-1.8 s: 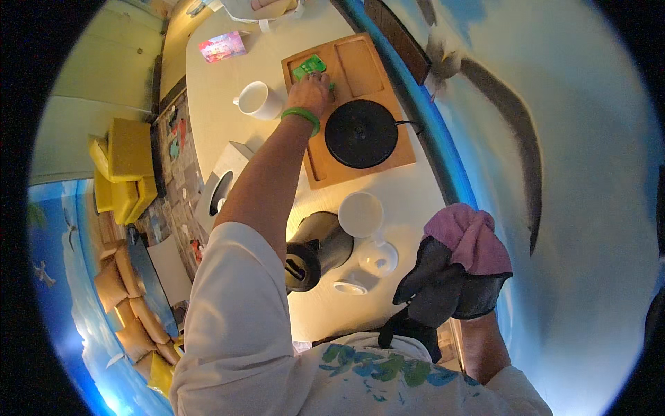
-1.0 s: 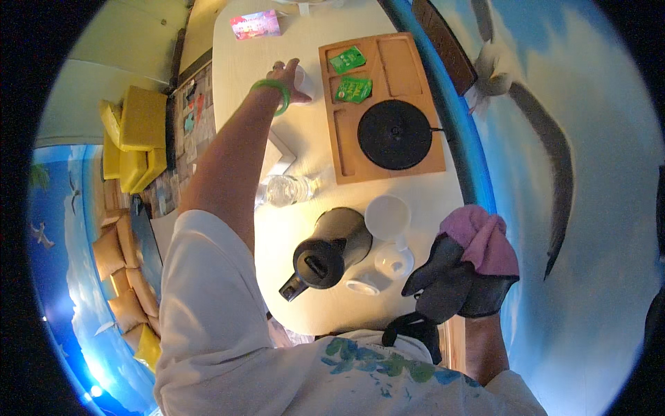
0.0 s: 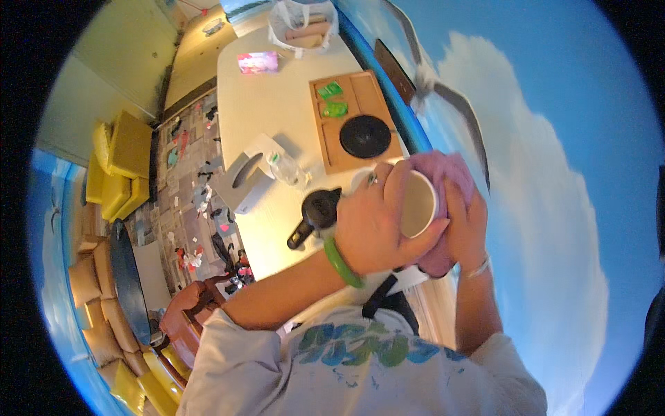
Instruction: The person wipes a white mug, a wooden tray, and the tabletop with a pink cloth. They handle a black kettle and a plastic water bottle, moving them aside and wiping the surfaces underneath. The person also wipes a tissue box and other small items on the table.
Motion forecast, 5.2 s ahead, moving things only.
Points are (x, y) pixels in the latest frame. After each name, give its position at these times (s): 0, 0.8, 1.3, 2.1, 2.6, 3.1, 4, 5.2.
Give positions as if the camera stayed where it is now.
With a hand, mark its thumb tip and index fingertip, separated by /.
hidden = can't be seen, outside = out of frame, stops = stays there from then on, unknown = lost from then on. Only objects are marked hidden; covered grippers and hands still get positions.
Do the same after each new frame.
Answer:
pink and dark gray cloth: (442, 187) (442, 246) (451, 222) (432, 212) (432, 211) (427, 229) (393, 244) (403, 266)
white mug: (414, 204) (394, 271) (403, 107) (361, 70) hidden hidden (353, 72) (353, 72)
white mug lid: (353, 250) (353, 250) (353, 250) (353, 250) (353, 250) (353, 250) (358, 257) (384, 251)
left hand: (442, 227)/(413, 159) (419, 262)/(386, 207) (406, 126)/(389, 83) (375, 72)/(353, 58) (373, 140)/(365, 123) (308, 285)/(285, 295) (347, 256)/(352, 244) (378, 251)/(372, 230)
right hand: (448, 182)/(437, 166) (412, 246)/(444, 210) (446, 208)/(441, 184) (424, 196)/(423, 200) (420, 190)/(426, 186) (419, 217)/(422, 210) (393, 244)/(409, 221) (391, 261)/(399, 235)

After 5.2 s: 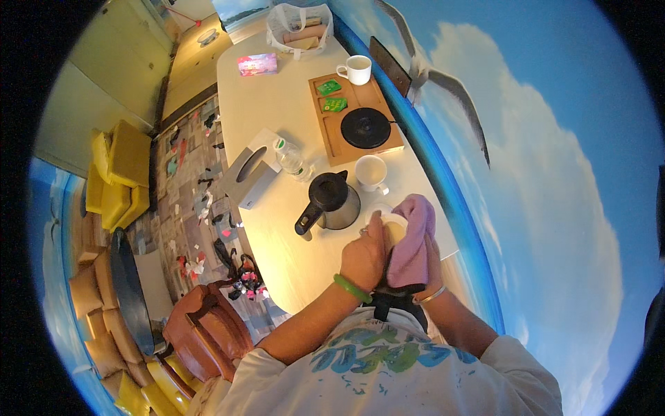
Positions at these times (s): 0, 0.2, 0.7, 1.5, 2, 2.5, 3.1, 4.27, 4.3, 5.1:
pink and dark gray cloth: (412, 244) (428, 256) (434, 232) (378, 43) (356, 64) (353, 66) (364, 65) (450, 171) (449, 174) (437, 180)
white mug: (371, 172) (371, 172) (371, 172) (371, 172) (371, 172) (371, 172) (371, 172) (422, 223) (419, 235) (386, 223)
white mug lid: (393, 231) (402, 256) (408, 248) (361, 46) hidden hidden hidden (356, 63) stops
left hand: (387, 232)/(379, 212) (389, 244)/(386, 224) (409, 241)/(400, 219) (356, 64)/(335, 64) (330, 136)/(317, 133) (329, 146)/(322, 141) (331, 147)/(324, 148) (416, 190)/(418, 183) (413, 198)/(416, 190) (369, 207)/(365, 207)
right hand: (400, 240)/(406, 215) (390, 234)/(387, 222) (396, 233)/(397, 212) (363, 29)/(361, 26) (355, 55)/(355, 48) (352, 56)/(359, 44) (365, 27)/(371, 25) (455, 184)/(448, 152) (455, 185)/(446, 155) (442, 194)/(437, 170)

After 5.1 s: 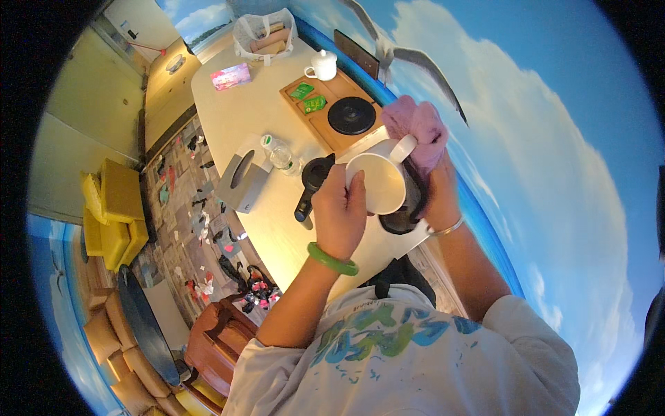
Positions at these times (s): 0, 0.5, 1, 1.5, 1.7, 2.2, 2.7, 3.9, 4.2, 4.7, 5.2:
pink and dark gray cloth: (418, 140) (421, 206) (427, 185) (442, 196) (448, 203) (454, 199) (435, 191) (442, 189) (438, 176) (443, 181) (423, 201)
white mug: (377, 181) (370, 215) (388, 167) (404, 182) (410, 184) (420, 209) (426, 211) (337, 84) (334, 83) (340, 79) (340, 79)
left hand: (359, 175)/(357, 176) (373, 192)/(368, 186) (410, 194)/(365, 147) (404, 212)/(371, 147) (366, 175)/(365, 145) (384, 167)/(398, 163) (397, 221)/(407, 194) (329, 101)/(327, 95) (325, 98)/(322, 95) (383, 201)/(379, 191) (401, 206)/(400, 195)
right hand: (425, 151)/(417, 133) (382, 211)/(370, 188) (381, 165)/(406, 140) (401, 189)/(403, 162) (398, 196)/(399, 157) (403, 225)/(400, 165) (444, 240)/(403, 188) (434, 169)/(418, 184) (430, 153)/(415, 169) (437, 151)/(426, 167) (405, 189)/(409, 190)

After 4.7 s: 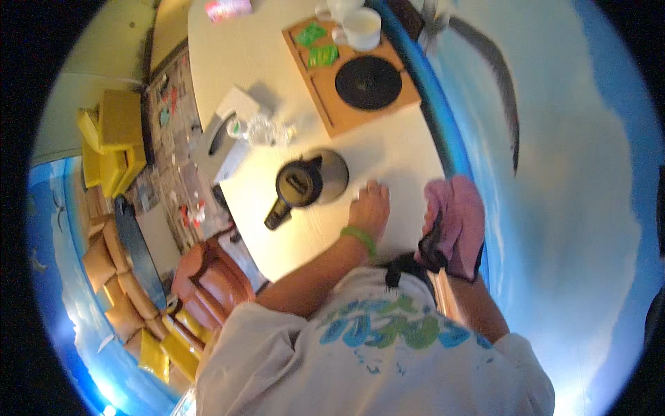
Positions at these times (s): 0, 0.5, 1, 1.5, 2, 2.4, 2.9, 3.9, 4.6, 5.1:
pink and dark gray cloth: (453, 227) (418, 244) (427, 218) (411, 216) (431, 186) (421, 129) (421, 155) hidden (365, 175) (345, 185)
white mug lid: (365, 191) (382, 213) (400, 223) (402, 189) (403, 149) (397, 77) (365, 18) stops
left hand: (380, 201)/(378, 187) (394, 232)/(397, 217) (396, 214)/(401, 193) (384, 191)/(387, 161) (391, 136)/(391, 104) (413, 82)/(401, 65) (372, 13)/(346, 1) (373, 16)/(327, 15) (293, 223)/(271, 203) (331, 216)/(326, 209)
right hand: (462, 185)/(440, 197) (403, 222)/(407, 223) (392, 197)/(410, 186) (401, 197)/(415, 178) (405, 142)/(419, 141) (412, 74)/(415, 80) (420, 111)/(416, 115) unknown

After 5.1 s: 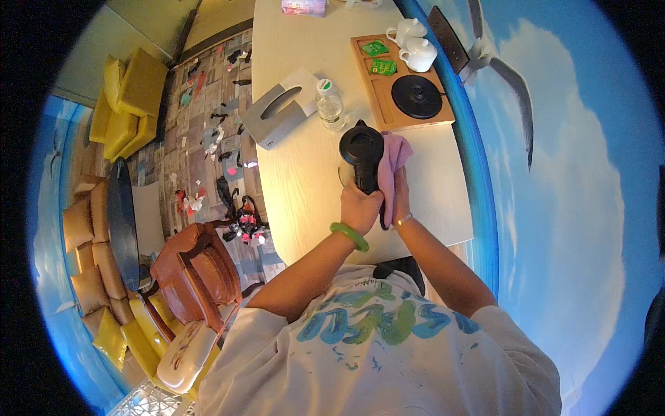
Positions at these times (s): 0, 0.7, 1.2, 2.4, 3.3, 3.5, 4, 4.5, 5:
pink and dark gray cloth: (392, 172) (437, 214) (468, 208) (457, 208) (459, 202) (399, 175) (424, 290) (405, 219) (425, 234)
black and steel kettle: (363, 156) (428, 259) (426, 195) (427, 82) stops
clear plastic water bottle: (330, 106) (330, 106) (330, 106) (330, 106) (331, 116) (353, 149) (368, 288) (340, 252) (363, 216)
left hand: (381, 192)/(374, 187) (383, 299)/(391, 275) (393, 244)/(388, 227) (425, 99)/(416, 92) (334, 104)/(326, 100) (349, 134)/(346, 133) (408, 247)/(394, 246) (382, 224)/(365, 225) (333, 121)/(338, 129)
right hand: (382, 166)/(392, 147) (431, 237)/(421, 238) (428, 176)/(438, 168) (463, 202)/(455, 199) (456, 187)/(454, 174) (392, 188)/(410, 157) (375, 279)/(360, 216) (359, 257)/(367, 190) (409, 235)/(374, 183)

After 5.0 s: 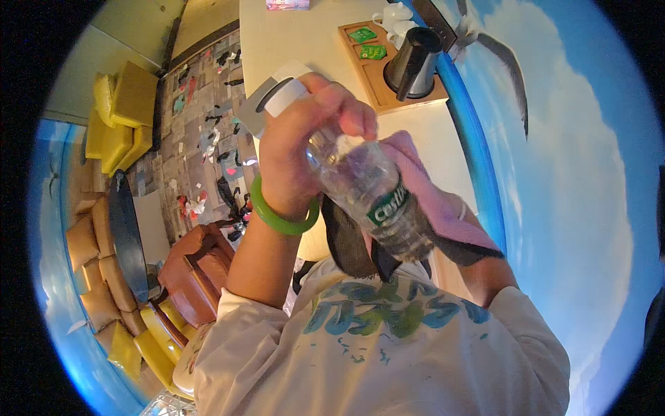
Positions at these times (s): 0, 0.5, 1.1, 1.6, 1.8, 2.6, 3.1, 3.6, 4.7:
pink and dark gray cloth: (426, 203) (380, 167) (423, 196) (424, 176) (402, 185) (415, 173) (420, 157) (415, 176) (400, 180)
clear plastic water bottle: (361, 179) (354, 160) (379, 144) (420, 142) (398, 146) (405, 106) (405, 108) (398, 113) (364, 114)
left hand: (323, 94)/(329, 102) (359, 126)/(355, 131) (332, 92)/(344, 98) (443, 152)/(421, 111) (417, 146)/(402, 119) (420, 75)/(420, 76) (433, 106)/(413, 89) (415, 105)/(401, 89) (373, 99)/(350, 94)
right hand: (410, 204)/(371, 159) (368, 202)/(372, 151) (398, 170)/(401, 147) (397, 155)/(397, 133) (401, 164)/(388, 159) (429, 163)/(413, 139) (399, 180)/(405, 136) (410, 192)/(403, 154) (403, 177)/(401, 172)

